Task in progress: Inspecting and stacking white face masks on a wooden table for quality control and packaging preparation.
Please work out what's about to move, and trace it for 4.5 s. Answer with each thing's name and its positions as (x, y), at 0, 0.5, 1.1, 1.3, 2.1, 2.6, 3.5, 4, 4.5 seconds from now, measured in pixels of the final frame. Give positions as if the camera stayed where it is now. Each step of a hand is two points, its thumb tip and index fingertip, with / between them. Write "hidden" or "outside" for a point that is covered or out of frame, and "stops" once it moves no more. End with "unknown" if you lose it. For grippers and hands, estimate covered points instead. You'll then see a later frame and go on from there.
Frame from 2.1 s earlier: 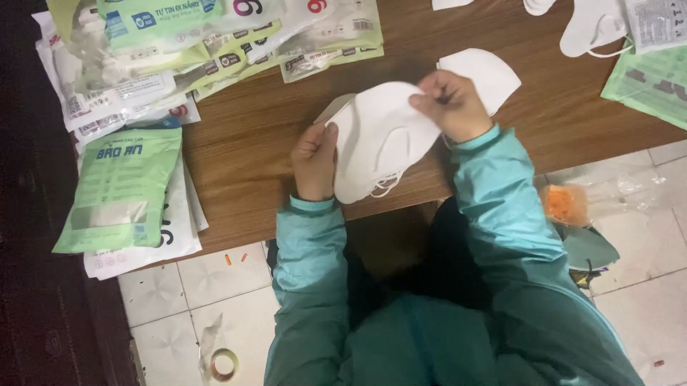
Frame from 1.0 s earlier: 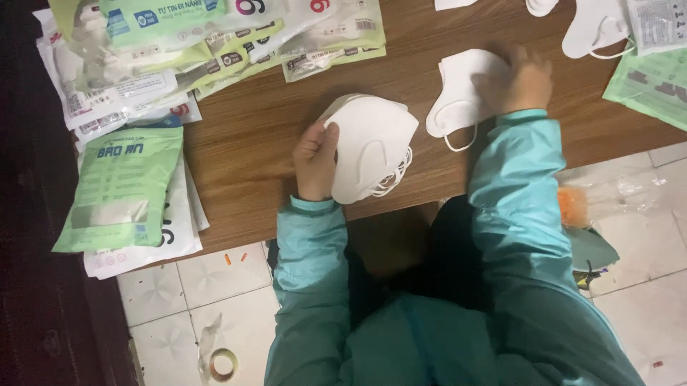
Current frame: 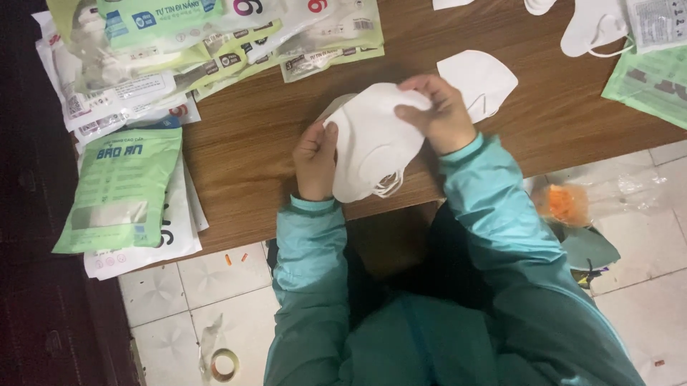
stack of white face masks: (360, 148) (364, 148) (370, 144) (370, 143) (366, 148) (368, 145) (367, 149) (373, 144) (360, 133)
white face mask: (479, 83) (479, 83) (462, 89) (462, 64) (373, 152) (368, 142) hidden hidden hidden
white face mask: (593, 24) (593, 24) (593, 24) (593, 24) (593, 24) (608, 23) (379, 151) (380, 151) hidden
white face mask: hidden hidden hidden hidden hidden hidden (523, 83) (493, 60) (385, 156)
left hand: (331, 125)/(334, 120) (337, 125)/(339, 119) (339, 132)/(333, 110) (340, 133)/(344, 123) (341, 129)/(347, 129) (325, 125)/(326, 119) (336, 131)/(339, 122) (347, 132)/(354, 127) (345, 131)/(352, 129)
right hand: (393, 107)/(402, 83) (373, 115)/(381, 88) (484, 79)/(490, 65) (488, 54)/(501, 53) (377, 127)/(384, 93) (541, 51)/(570, 39) (525, 79)/(567, 61) (506, 64)/(527, 46) (386, 144)/(387, 119)

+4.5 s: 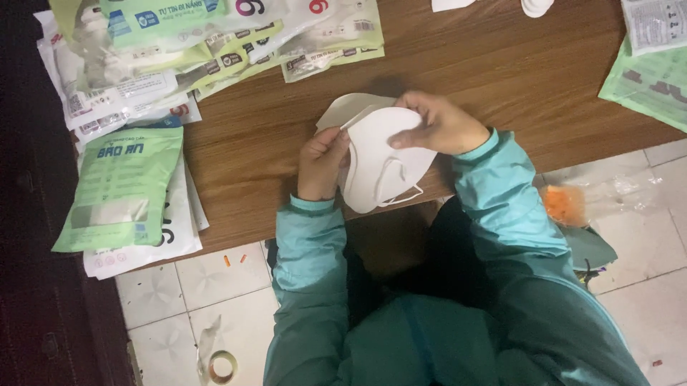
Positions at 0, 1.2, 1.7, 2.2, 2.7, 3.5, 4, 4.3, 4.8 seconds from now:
stack of white face masks: (360, 134) (367, 145) (417, 109) (442, 97) (443, 97) (453, 90) stops
white face mask: (384, 157) (304, 128) (336, 127) (362, 140) (359, 138) (356, 135) hidden hidden hidden
white face mask: hidden hidden hidden hidden (444, 94) (452, 85) (373, 151) (373, 147) (366, 140)
white face mask: hidden hidden hidden hidden hidden hidden (466, 86) (466, 86) (446, 100)
left hand: (345, 132)/(352, 130) (282, 125)/(282, 118) (294, 124)/(298, 122) (328, 127)/(334, 123) (327, 127)/(333, 123) (326, 128)/(325, 121) (338, 132)/(339, 128) (338, 134)/(341, 127) (334, 130)/(336, 122)
right hand: (385, 144)/(386, 120) (373, 135)/(381, 94) (412, 126)/(413, 90) (445, 93)/(461, 50) (443, 94)/(461, 51) (482, 44)/(485, 47) (388, 107)/(388, 103) (387, 105)/(389, 101) (454, 74)/(465, 56)

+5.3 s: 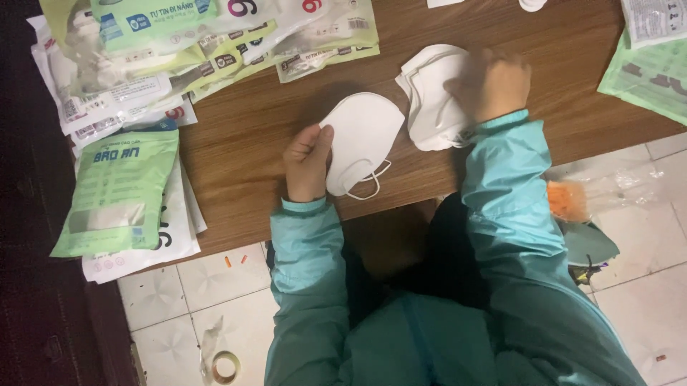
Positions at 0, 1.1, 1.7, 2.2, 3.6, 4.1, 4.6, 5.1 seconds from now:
white face mask: (443, 96) (371, 151) (365, 144) (356, 142) hidden hidden hidden hidden
white face mask: hidden (458, 83) (441, 97) (441, 93) (362, 141) (354, 142) hidden hidden
white face mask: hidden hidden hidden hidden (440, 96) (437, 92) (371, 146) (368, 150)
left hand: (330, 130)/(332, 123) (340, 133)/(341, 129) (334, 131)/(334, 125) (328, 131)/(326, 122) (330, 130)/(329, 121) (326, 129)/(325, 122) (331, 132)/(336, 127) (347, 136)/(345, 126)
right hand: (451, 83)/(477, 69) (373, 121)/(380, 116) (447, 88)/(462, 48) (460, 68)/(480, 64) (445, 86)/(462, 49) (458, 76)/(475, 70) (380, 115)/(386, 110) (374, 117)/(379, 113)

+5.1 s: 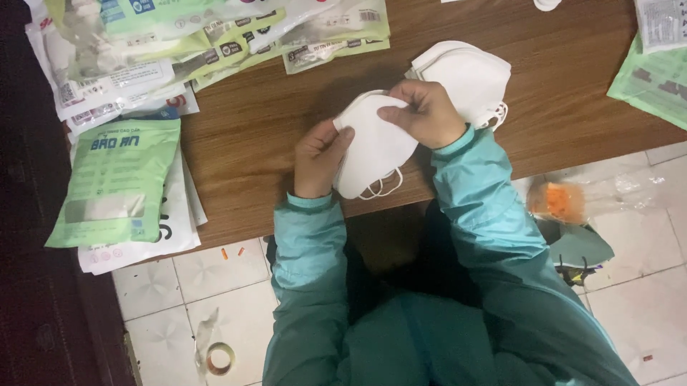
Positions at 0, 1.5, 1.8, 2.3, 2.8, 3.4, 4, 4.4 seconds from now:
white face mask: (372, 144) (361, 133) hidden hidden hidden hidden hidden hidden
white face mask: (469, 83) (461, 75) (405, 131) (375, 137) (368, 137) (367, 134) (372, 137) (386, 114)
white face mask: hidden hidden hidden (479, 78) (479, 78) (479, 78) (482, 80) (493, 72)
stack of white face masks: (370, 143) (361, 133) (352, 131) (372, 136) (367, 137) (366, 134) (371, 137) (385, 114)
left hand: (352, 128)/(351, 119) (334, 123)/(332, 111) (334, 121)/(334, 110) (345, 126)/(346, 116) (343, 127)/(323, 93) (344, 131)/(347, 112) (351, 127)/(352, 113) (362, 104)/(365, 88)
right hand: (381, 110)/(385, 106) (495, 54)/(512, 54) (424, 92)/(431, 84) (389, 103)/(395, 98) (379, 118)/(383, 95) (472, 71)/(491, 34) (467, 71)/(498, 36) (467, 70)/(489, 31)

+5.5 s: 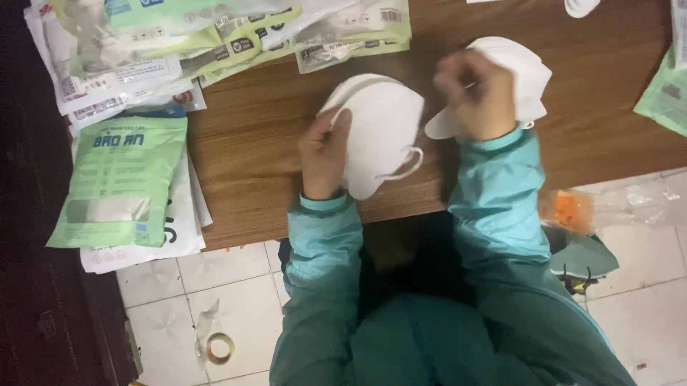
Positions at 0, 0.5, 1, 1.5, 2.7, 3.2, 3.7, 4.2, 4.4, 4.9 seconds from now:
stack of white face masks: (505, 84) (505, 84) (505, 84) (505, 84) (505, 84) (505, 84) (505, 84) (505, 84) (505, 84) (485, 97)
white face mask: (378, 137) (394, 147) (387, 156) hidden hidden hidden hidden hidden hidden hidden
white face mask: (505, 91) (474, 110) (474, 118) (425, 141) (388, 143) (386, 146) (398, 147) (401, 154) (398, 155) (397, 144)
stack of white face masks: (370, 131) (382, 135) (378, 138) (372, 135) (384, 139) (384, 140) (393, 144) (398, 150) (394, 148) (392, 140)
left hand: (346, 117)/(345, 105) (351, 113)/(359, 106) (353, 117)/(358, 110) (360, 122)/(362, 116) (359, 115)/(366, 112) (358, 112)/(367, 115) (365, 117)/(376, 120) (371, 121)/(385, 133) (376, 125)/(382, 131) (364, 117)/(372, 114)
right hand: (440, 76)/(442, 70) (482, 105)/(510, 72) (516, 86)/(512, 79) (464, 91)/(471, 87) (410, 117)/(413, 87) (408, 116)/(406, 96) (428, 98)/(430, 95) (425, 104)/(424, 102) (415, 110)/(413, 105) (477, 100)/(513, 51)

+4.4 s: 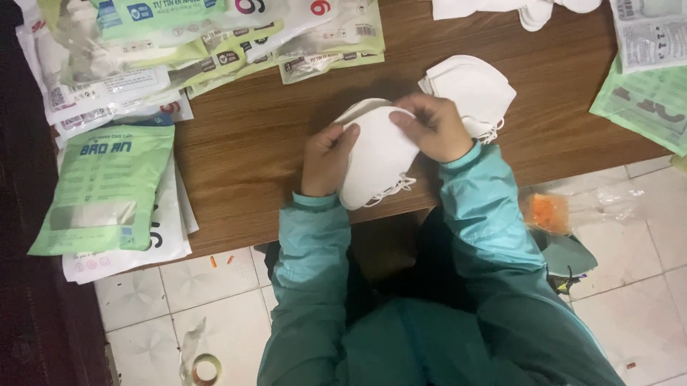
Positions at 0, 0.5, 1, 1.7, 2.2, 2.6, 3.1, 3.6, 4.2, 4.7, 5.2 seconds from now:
stack of white face masks: (472, 93) (456, 98) (476, 84) stops
white face mask: (378, 153) (375, 143) (372, 143) (366, 141) hidden hidden hidden hidden hidden hidden hidden
white face mask: hidden hidden hidden (488, 84) (436, 121) (378, 145) (369, 145) (370, 147) hidden hidden hidden
white face mask: hidden hidden hidden hidden hidden (489, 80) (476, 86) (479, 90) (380, 140) hidden hidden
stack of white face masks: (375, 149) (372, 141) (369, 142) (362, 139) (360, 136) (370, 143) (366, 141) (368, 144) (373, 141) (347, 136) (351, 123)
left hand: (356, 126)/(362, 133) (345, 119)/(352, 118) (343, 120)/(348, 117) (338, 119)/(345, 124) (335, 116)/(344, 116) (343, 123)/(351, 127) (339, 122)/(348, 123) (341, 124)/(348, 131) (345, 119)/(352, 122) (316, 116)/(315, 111) (309, 117)/(312, 109)
right hand: (392, 113)/(390, 108) (451, 107)/(480, 61) (506, 62)/(512, 38) (513, 51)/(516, 40) (457, 75)/(468, 72) (397, 98)/(395, 94) (490, 66)/(490, 47) (497, 75)/(513, 52) (388, 105)/(397, 99) (396, 140)/(357, 109) (361, 141)/(358, 127)

